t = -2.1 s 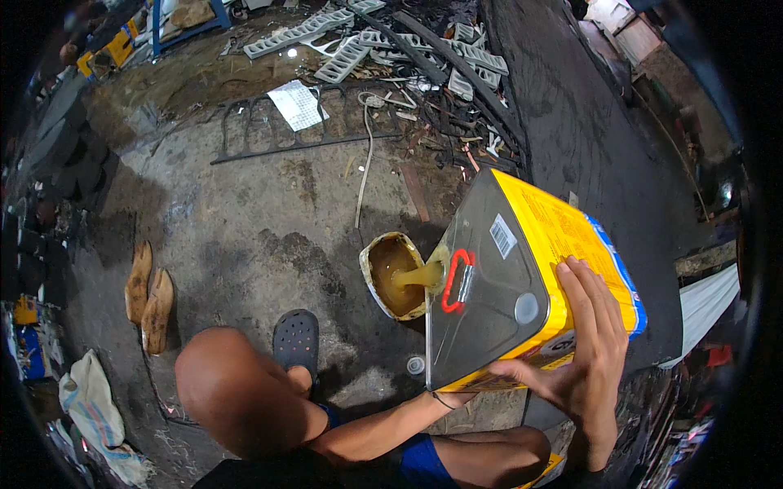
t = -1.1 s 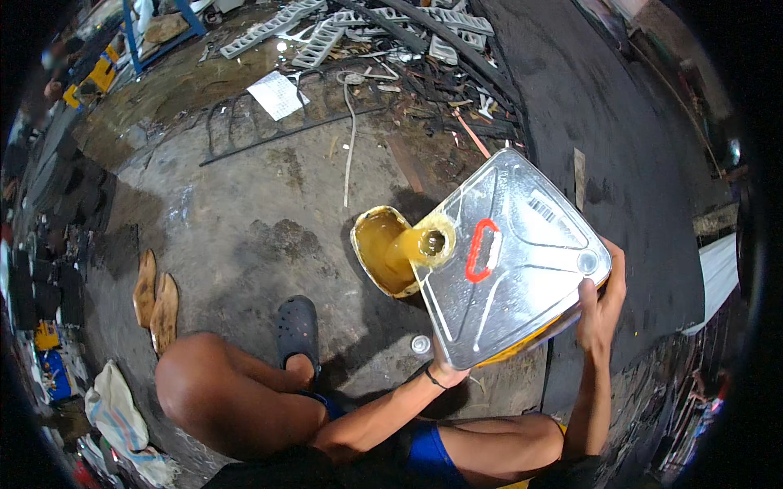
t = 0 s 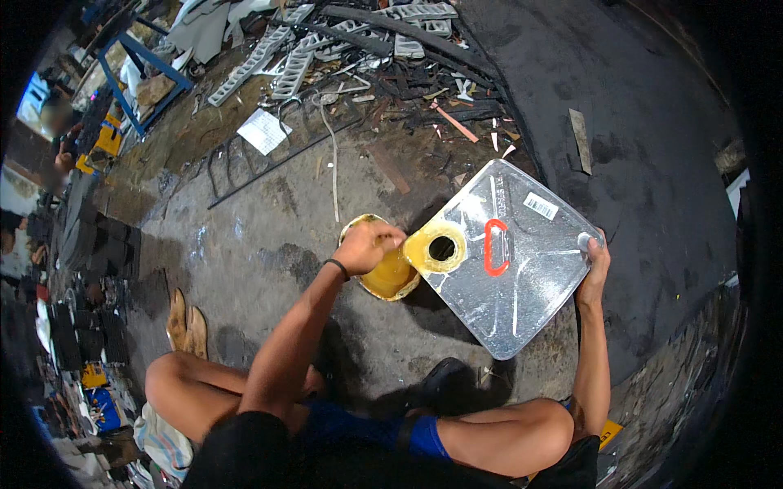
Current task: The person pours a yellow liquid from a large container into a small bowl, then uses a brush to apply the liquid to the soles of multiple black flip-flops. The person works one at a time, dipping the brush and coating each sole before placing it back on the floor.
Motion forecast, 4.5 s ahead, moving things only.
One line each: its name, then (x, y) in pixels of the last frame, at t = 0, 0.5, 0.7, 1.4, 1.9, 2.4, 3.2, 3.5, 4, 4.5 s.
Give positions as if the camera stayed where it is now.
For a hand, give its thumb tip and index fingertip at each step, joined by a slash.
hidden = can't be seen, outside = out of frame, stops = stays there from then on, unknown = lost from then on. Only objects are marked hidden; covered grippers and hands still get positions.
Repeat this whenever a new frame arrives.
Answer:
large yellow metal can: (504, 257) (506, 258) (507, 259) (530, 291) (547, 292) (547, 292) hidden hidden hidden hidden
small clear plastic cap: (394, 242) (406, 93) (419, 147) (514, 282) (514, 282) (514, 282) hidden hidden hidden hidden
small plastic glue bowl: (384, 269) (384, 269) (384, 269) (384, 269) (394, 254) (321, 249) hidden hidden hidden hidden
left hand: (395, 239)/(395, 234) (267, 86)/(304, 76) (350, 138)/(357, 125) (358, 259)/(361, 260) (373, 273)/(373, 267) (314, 294)/(317, 281) unknown
right hand: (593, 238)/(580, 231) (595, 246)/(586, 240) (596, 247)/(585, 243) (607, 297)/(594, 287) (416, 177)/(419, 206) (374, 179)/(377, 233) unknown

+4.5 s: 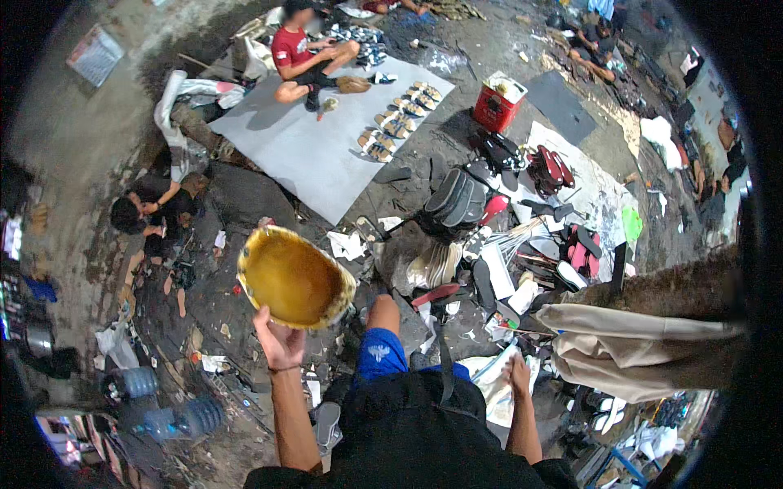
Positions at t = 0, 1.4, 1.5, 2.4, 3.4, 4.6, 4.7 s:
small plastic glue bowl: (295, 279) outside outside outside outside outside outside
left hand: (259, 308)/(274, 288) outside/(455, 0) outside outside outside outside outside
right hand: (516, 356)/(508, 361) (528, 81)/(523, 83) (530, 74)/(526, 77) (543, 18)/(542, 19) outside outside outside

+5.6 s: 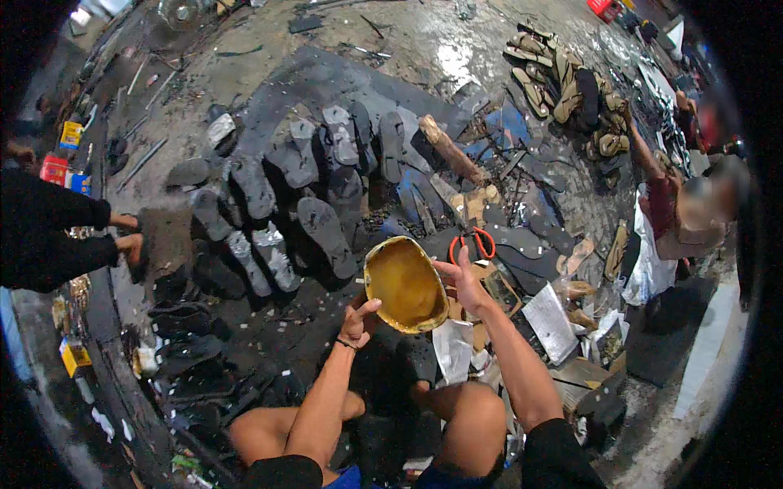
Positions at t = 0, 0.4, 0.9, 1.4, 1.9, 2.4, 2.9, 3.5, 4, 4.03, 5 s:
wooden-handled brush: hidden hidden hidden hidden (444, 289) (455, 298) (444, 312) (331, 328) (338, 324) (344, 313) (342, 301)
black flip-flop: hidden hidden hidden hidden (289, 393) (286, 387) (325, 364) (322, 315) (319, 341) (323, 358) (280, 309)
left hand: (376, 303)/(379, 286) (387, 285)/(389, 275) (460, 311)/(466, 300) (393, 288)/(405, 274) (322, 397)/(303, 387) (349, 424)/(345, 408) (347, 372)/(337, 349) (301, 318)/(315, 305) (299, 338)/(316, 324) (302, 348)/(322, 335) (266, 318)/(290, 297)
right hand: (466, 246)/(426, 261) (466, 263)/(449, 266) (491, 302)/(490, 304) (546, 305)/(552, 291) (434, 291)/(441, 277) (438, 301)/(453, 293) (440, 325)/(444, 314) (328, 331)/(327, 321) (332, 329)/(332, 320) (339, 318)/(339, 307) (331, 318)/(333, 308)

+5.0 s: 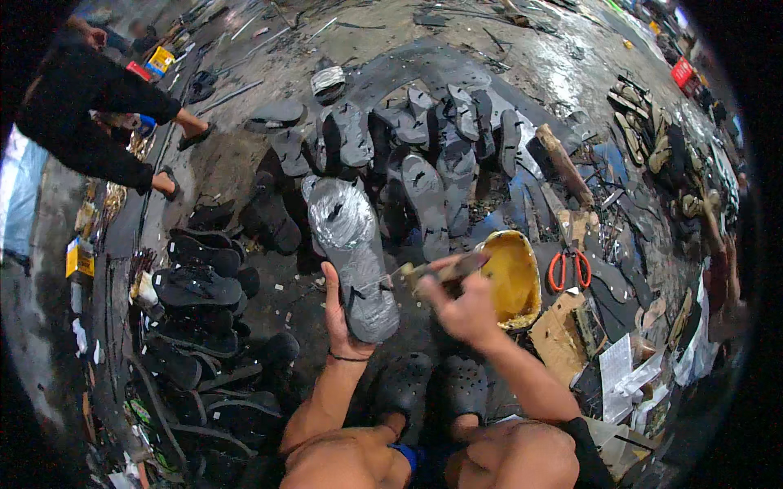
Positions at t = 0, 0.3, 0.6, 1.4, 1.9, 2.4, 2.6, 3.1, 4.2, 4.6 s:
wooden-handled brush: (440, 271) (461, 278) (536, 274) (542, 318) (516, 315) (437, 276) (439, 291) (440, 289) (431, 296) (542, 284)
black flip-flop: (351, 257) (377, 228) (364, 209) stops
black flip-flop: hidden hidden hidden (361, 341) (370, 337) (405, 343) (399, 333) (370, 341) (357, 252) (473, 211)
left hand: (324, 266)/(365, 252) (345, 241)/(378, 235) (386, 340)/(358, 312) (350, 387)/(355, 362) (396, 330)/(382, 304) (369, 296)/(391, 285) (366, 305)/(380, 288) (347, 338)/(390, 328) (332, 263)/(378, 254) (446, 213)/(472, 216)
right hand: (419, 290)/(424, 279) (433, 296)/(439, 283) (524, 277)/(524, 271) (540, 317)/(543, 312) (500, 325)/(505, 308) (418, 293)/(425, 277) (421, 300)/(425, 286) (432, 290)/(431, 279) (421, 294)/(426, 284) (515, 287)/(519, 278)

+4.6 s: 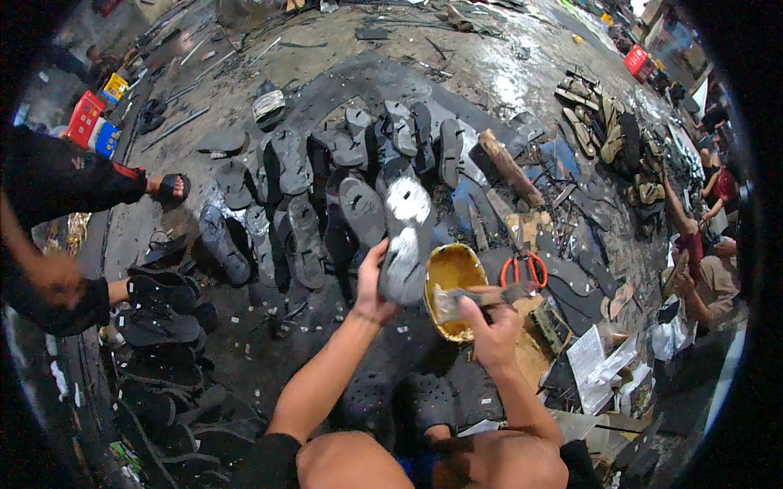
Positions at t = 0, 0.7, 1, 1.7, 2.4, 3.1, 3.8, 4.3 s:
wooden-handled brush: (482, 298) (497, 319) (498, 329) (474, 335) (387, 336) (364, 340) (372, 316) (492, 254)
black flip-flop: (405, 232) (423, 211) stops
black flip-flop: (159, 328) (159, 328) (150, 319) (358, 372) (349, 341) (314, 306) (312, 282) (466, 187)
left hand: (378, 238)/(405, 238) (213, 338)/(200, 318) (190, 335)/(184, 316) (386, 384)/(376, 351) (313, 321)/(335, 309) (282, 323)/(334, 314) (270, 303)/(319, 295) (305, 345)/(294, 312)
right hand: (454, 305)/(458, 295) (486, 328)/(498, 314) (483, 339)/(497, 333) (459, 345)/(461, 331) (369, 326)/(376, 313) (358, 340)/(362, 324) (359, 332)/(362, 319) (476, 249)/(474, 252)

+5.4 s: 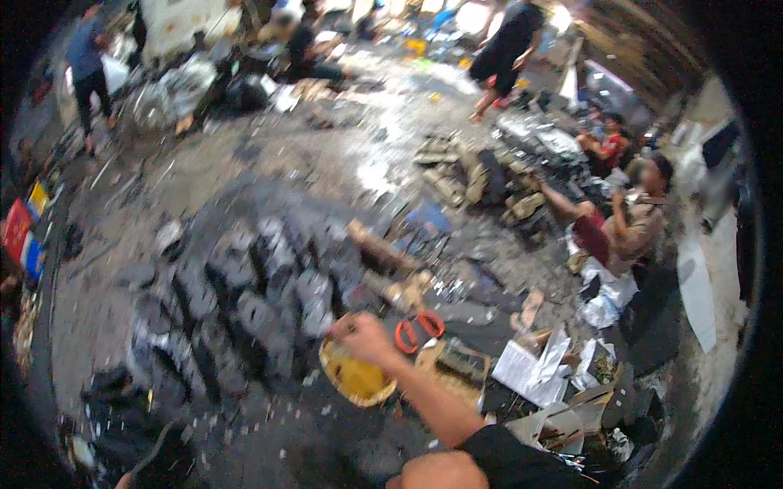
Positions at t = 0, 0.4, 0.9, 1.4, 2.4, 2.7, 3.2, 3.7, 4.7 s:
wooden-handled brush: (343, 328) (379, 346) (405, 380) (301, 369) (328, 365) (287, 407) (291, 402) (374, 357) (412, 371)
black flip-flop: (153, 458) (306, 455) (315, 448) (290, 427) (290, 462) (225, 385) (228, 378) (257, 259) hidden
left hand: outside/(129, 476) (281, 482)/(260, 475) (334, 460)/(323, 433) (257, 405)/(276, 394) (255, 453)/(290, 442) (210, 401)/(244, 385) (206, 387)/(243, 378) (231, 272)/(254, 271) unknown
right hand: (329, 332)/(333, 329) (374, 357)/(379, 345) (400, 391)/(398, 384) (290, 381)/(292, 370) (316, 375)/(310, 373) (280, 410)/(281, 399) (284, 406)/(284, 395) (357, 367)/(358, 359) (393, 381)/(409, 377)

